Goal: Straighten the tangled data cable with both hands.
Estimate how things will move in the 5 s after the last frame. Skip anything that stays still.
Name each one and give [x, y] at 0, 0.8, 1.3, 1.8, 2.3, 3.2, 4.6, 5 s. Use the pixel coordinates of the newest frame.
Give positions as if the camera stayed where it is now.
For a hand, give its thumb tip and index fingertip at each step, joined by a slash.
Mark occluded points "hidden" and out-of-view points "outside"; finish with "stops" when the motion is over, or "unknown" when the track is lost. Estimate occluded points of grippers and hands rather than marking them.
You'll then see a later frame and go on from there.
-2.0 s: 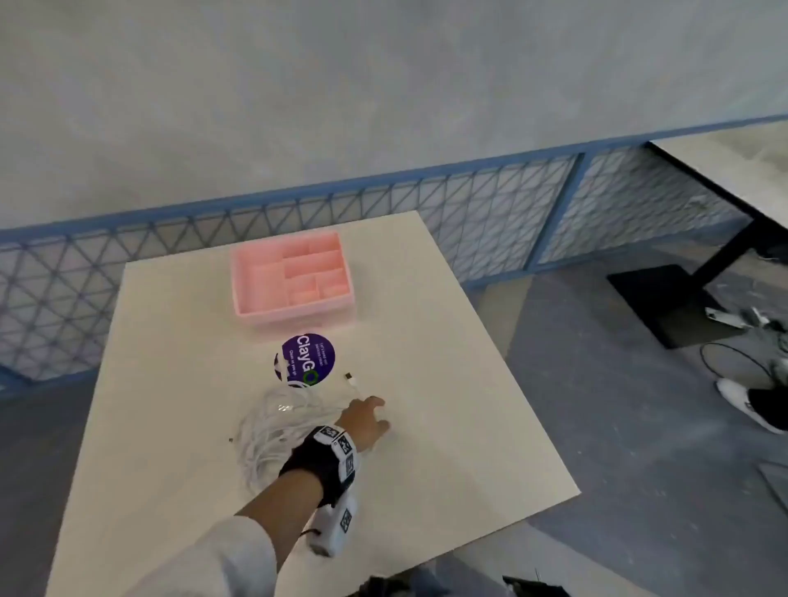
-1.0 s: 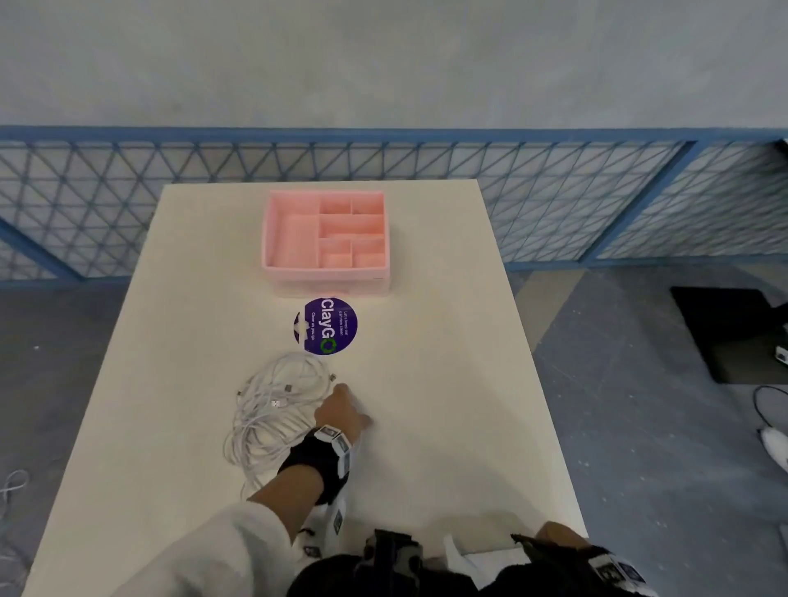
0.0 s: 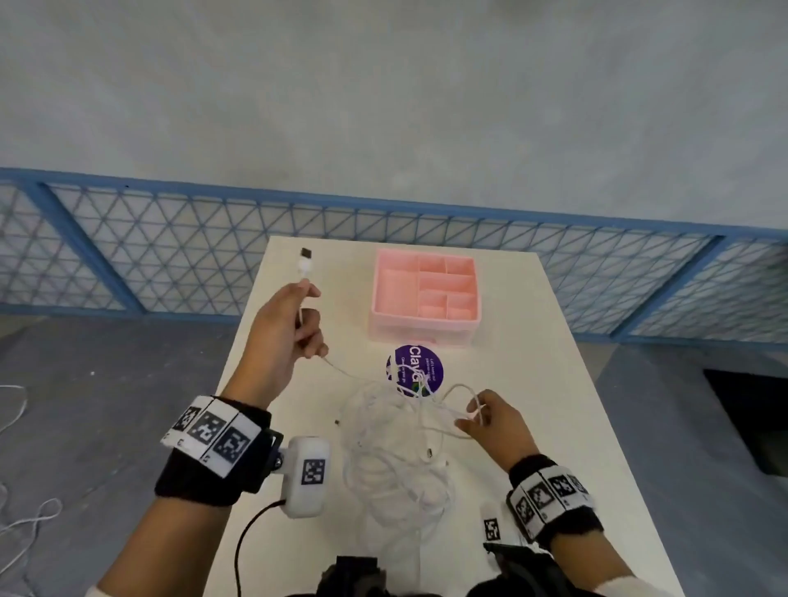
bunch of white data cables: [394, 458] [406, 459] [426, 469] [421, 453] [430, 454] [413, 464] [472, 421] [465, 431]
left hand: [308, 285]/[322, 300] [204, 281]/[244, 284] [463, 341]/[467, 365] [350, 305]/[360, 325] [261, 342]/[279, 362] [139, 470]/[193, 476] [386, 289]/[421, 292] [327, 294]/[360, 304]
right hand: [458, 420]/[473, 414] [485, 451]/[489, 462] [453, 344]/[443, 350] [485, 369]/[485, 367] [530, 420]/[534, 420] [431, 428]/[434, 439] [492, 321]/[485, 324] [583, 321]/[580, 332]

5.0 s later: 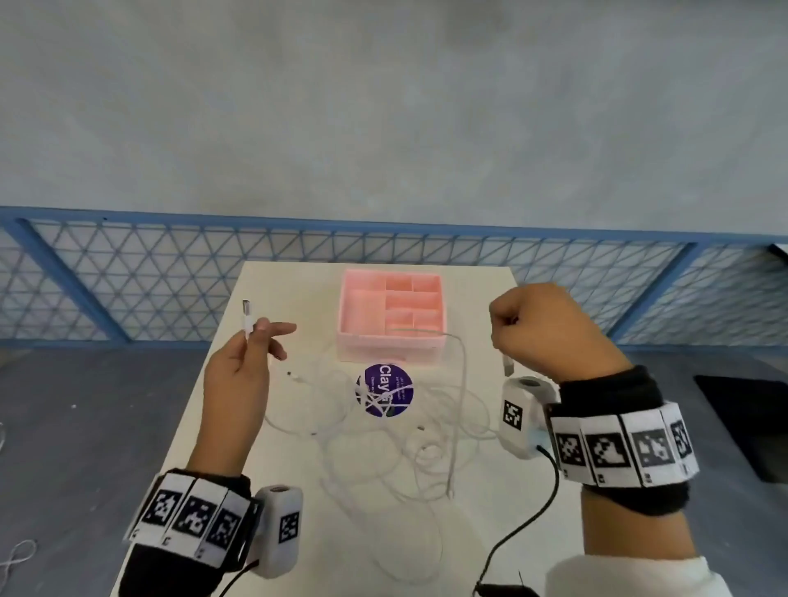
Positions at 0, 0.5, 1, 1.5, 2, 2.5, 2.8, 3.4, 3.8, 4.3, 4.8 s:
bunch of white data cables: [394, 449] [360, 453] [353, 454] [364, 459] [382, 452] [357, 453] [359, 445] [345, 446] [347, 453] [366, 458] [362, 458]
left hand: [258, 318]/[293, 326] [309, 302]/[347, 307] [228, 280]/[268, 263] [143, 316]/[201, 327] [349, 294]/[393, 327] [179, 252]/[212, 245] [171, 322]/[203, 324] [254, 315]/[284, 322] [148, 234]/[185, 229] [265, 308]/[293, 309] [162, 233]/[208, 236]
right hand: [510, 334]/[508, 345] [384, 294]/[391, 296] [383, 373]/[397, 366] [477, 342]/[469, 342] [424, 329]/[411, 317] [442, 343]/[447, 355] [454, 297]/[461, 299] [366, 388]/[378, 318] [379, 410]/[384, 452] [408, 340]/[390, 332] [435, 365]/[428, 371]

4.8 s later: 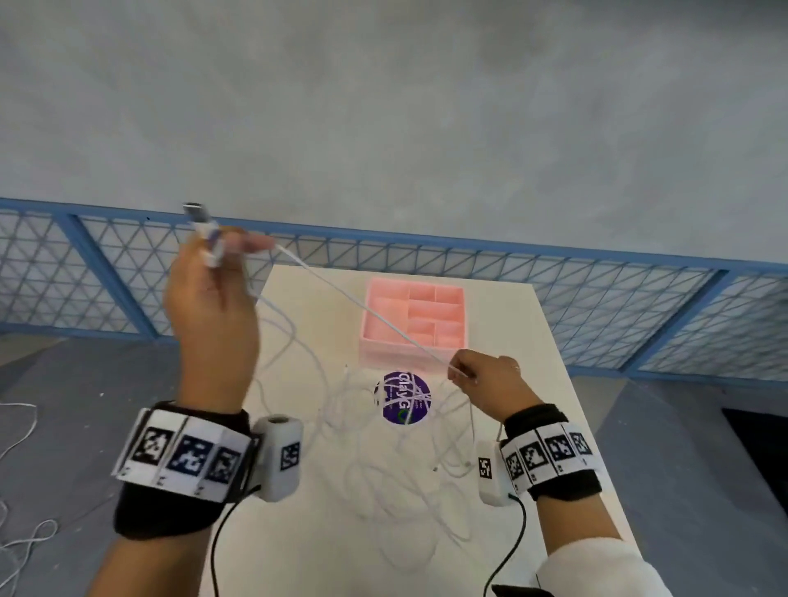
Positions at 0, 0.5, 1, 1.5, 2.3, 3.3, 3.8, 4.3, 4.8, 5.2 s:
bunch of white data cables: [388, 455] [407, 440] [400, 448] [374, 433] [370, 419] [359, 447] [354, 448] [399, 440] [371, 440] [378, 447]
left hand: [228, 231]/[265, 236] [291, 305]/[314, 334] [243, 245]/[278, 246] [270, 296]/[293, 331] [159, 270]/[201, 266] [134, 256]/[170, 249] [169, 279]/[196, 320] [437, 333]/[455, 360] [193, 228]/[235, 229] [272, 312]/[293, 340]
right hand: [459, 374]/[452, 379] [455, 336]/[437, 321] [467, 388]/[467, 397] [470, 313]/[459, 302] [545, 313]/[540, 315] [510, 339]/[506, 331] [535, 317]/[521, 307] [451, 324]/[432, 309] [507, 382]/[502, 390] [548, 350]/[515, 344]

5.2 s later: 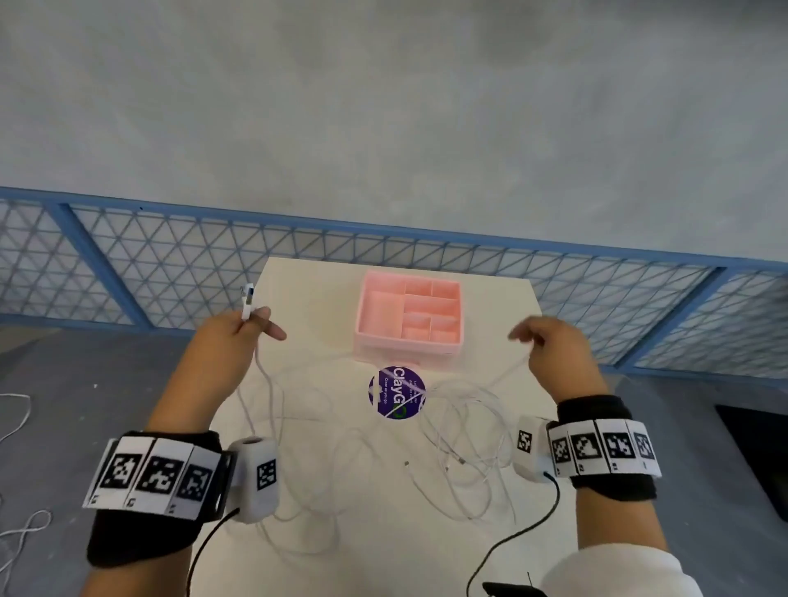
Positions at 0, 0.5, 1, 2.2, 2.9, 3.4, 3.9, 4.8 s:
bunch of white data cables: [369, 443] [381, 462] [358, 475] [396, 475] [378, 430] [364, 432] [347, 444] [367, 435]
left hand: [263, 305]/[284, 334] [257, 338]/[275, 351] [291, 395]/[311, 407] [355, 372]/[361, 379] [381, 335]/[407, 319] [262, 280]/[279, 292] [250, 304]/[270, 314] [258, 323]/[280, 341]
right hand: [544, 347]/[511, 340] [545, 502]/[542, 502] [433, 424]/[425, 428] [457, 388]/[436, 374] [399, 333]/[387, 347] [393, 378]/[397, 380] [473, 330]/[470, 330] [475, 326]/[465, 343]

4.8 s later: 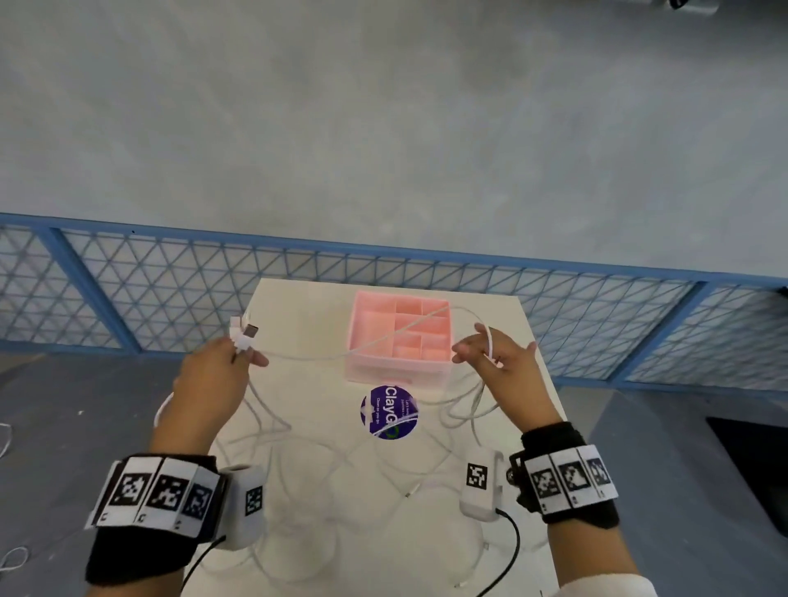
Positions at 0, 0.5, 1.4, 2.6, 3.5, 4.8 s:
bunch of white data cables: [357, 455] [388, 467] [380, 442] [337, 464] [371, 436] [361, 474]
left hand: [249, 345]/[270, 363] [421, 378]/[425, 402] [358, 331]/[381, 342] [305, 327]/[318, 354] [285, 322]/[311, 334] [269, 300]/[296, 301]
right hand: [461, 344]/[452, 361] [417, 370]/[418, 400] [433, 351]/[415, 351] [510, 316]/[522, 298] [500, 333]/[509, 347] [481, 376]/[504, 403]

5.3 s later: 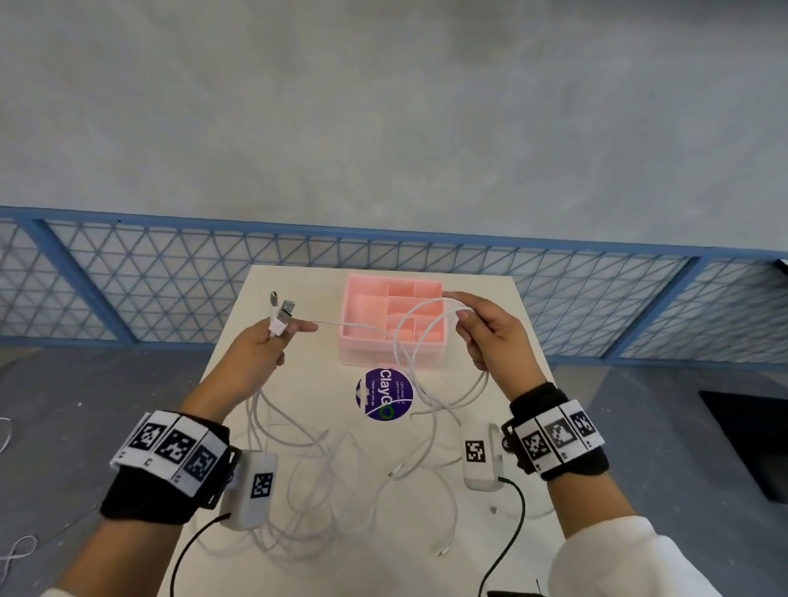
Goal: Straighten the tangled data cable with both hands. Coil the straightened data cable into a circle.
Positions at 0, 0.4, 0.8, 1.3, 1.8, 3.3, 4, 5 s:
bunch of white data cables: [369, 443] [376, 432] [377, 414] [377, 408] [379, 400] [281, 460] [346, 414] [357, 414]
left hand: [292, 318]/[317, 327] [358, 305]/[382, 305] [348, 283]/[365, 277] [350, 276]/[369, 268] [363, 277]/[380, 264] [391, 243]/[417, 251] [336, 260]/[370, 280] [278, 303]/[283, 289]
right hand: [464, 310]/[446, 294] [444, 302]/[433, 297] [404, 344]/[414, 329] [370, 374]/[376, 360] [367, 362]/[372, 350] [545, 476]/[562, 436] [422, 330]/[403, 315] [380, 417]/[393, 434]

